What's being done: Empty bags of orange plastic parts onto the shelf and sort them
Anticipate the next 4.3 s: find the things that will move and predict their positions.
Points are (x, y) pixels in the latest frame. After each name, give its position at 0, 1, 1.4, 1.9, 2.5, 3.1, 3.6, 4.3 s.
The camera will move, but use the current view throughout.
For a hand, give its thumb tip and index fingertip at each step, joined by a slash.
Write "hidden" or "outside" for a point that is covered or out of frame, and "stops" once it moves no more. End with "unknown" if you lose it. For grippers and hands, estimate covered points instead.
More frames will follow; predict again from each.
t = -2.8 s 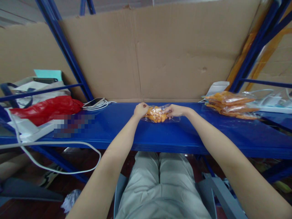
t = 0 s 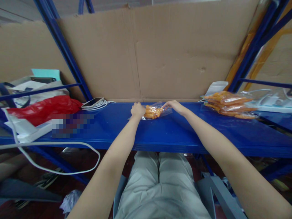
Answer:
clear bag of orange plastic parts: (153, 112) (155, 116) (158, 117) (162, 120) (161, 119) (163, 119) stops
left hand: (142, 107)/(141, 106) (156, 109)/(156, 111) (162, 109)/(161, 113) (165, 113)/(166, 113) (153, 109)/(153, 108) (152, 110)/(151, 110) (154, 109)/(153, 113) (153, 109)/(152, 111)

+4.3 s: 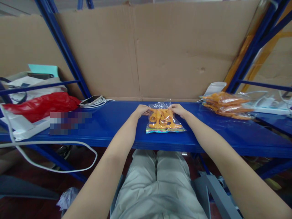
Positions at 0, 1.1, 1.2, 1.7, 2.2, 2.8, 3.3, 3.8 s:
left hand: (152, 108)/(151, 109) (152, 109)/(153, 107) (152, 109)/(153, 107) (150, 110)/(152, 109) (149, 111)/(152, 111) (162, 108)/(160, 111) (163, 110)/(165, 113) (162, 110)/(162, 111)
right hand: (168, 108)/(169, 109) (169, 108)/(168, 106) (169, 108)/(168, 106) (171, 110)/(172, 108) (174, 109)/(170, 111) (169, 107)/(166, 110) (167, 110)/(164, 114) (167, 111)/(163, 113)

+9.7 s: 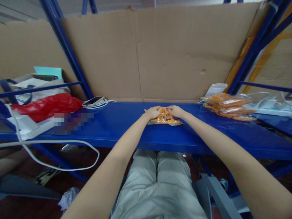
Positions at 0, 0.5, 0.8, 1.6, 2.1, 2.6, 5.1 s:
clear bag of orange plastic parts: (165, 116) (165, 116) (164, 116) (163, 120) (161, 121) (156, 123) (215, 94)
left hand: (160, 108)/(160, 106) (160, 109)/(159, 106) (161, 109)/(160, 106) (158, 110)/(160, 110) (159, 108)/(160, 109) (153, 109)/(154, 110) (137, 104)/(136, 99)
right hand: (168, 109)/(164, 110) (168, 109)/(164, 109) (168, 109)/(165, 111) (157, 109)/(163, 112) (159, 108)/(162, 112) (155, 111)/(156, 110) (201, 98)/(198, 91)

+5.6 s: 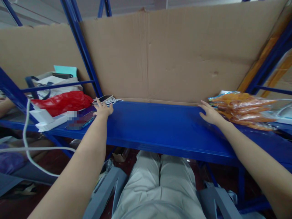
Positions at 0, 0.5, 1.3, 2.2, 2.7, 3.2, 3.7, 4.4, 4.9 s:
clear bag of orange plastic parts: (229, 99) (229, 99) (229, 99) (229, 99) (229, 99) (232, 98) (230, 99) (214, 103) (186, 114)
right hand: (199, 113)/(195, 104) (196, 118)/(194, 115) (196, 118)/(194, 115) (198, 118)/(196, 117) (226, 99)/(226, 100) (235, 105)/(237, 105) (226, 105)/(220, 107) (215, 107)/(215, 105) (200, 115)/(204, 116)

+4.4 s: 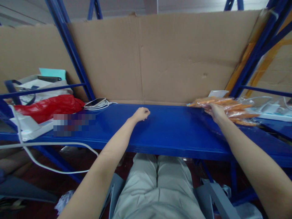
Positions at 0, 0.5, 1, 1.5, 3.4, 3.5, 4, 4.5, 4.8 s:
clear bag of orange plastic parts: (205, 103) (180, 114) (177, 114) (168, 112) (161, 113) stops
left hand: (149, 113)/(149, 116) (149, 113)/(149, 116) (149, 113)/(149, 116) (159, 114)/(161, 110) unknown
right hand: (206, 106)/(206, 105) (193, 115)/(197, 116) (187, 113)/(186, 112) unknown

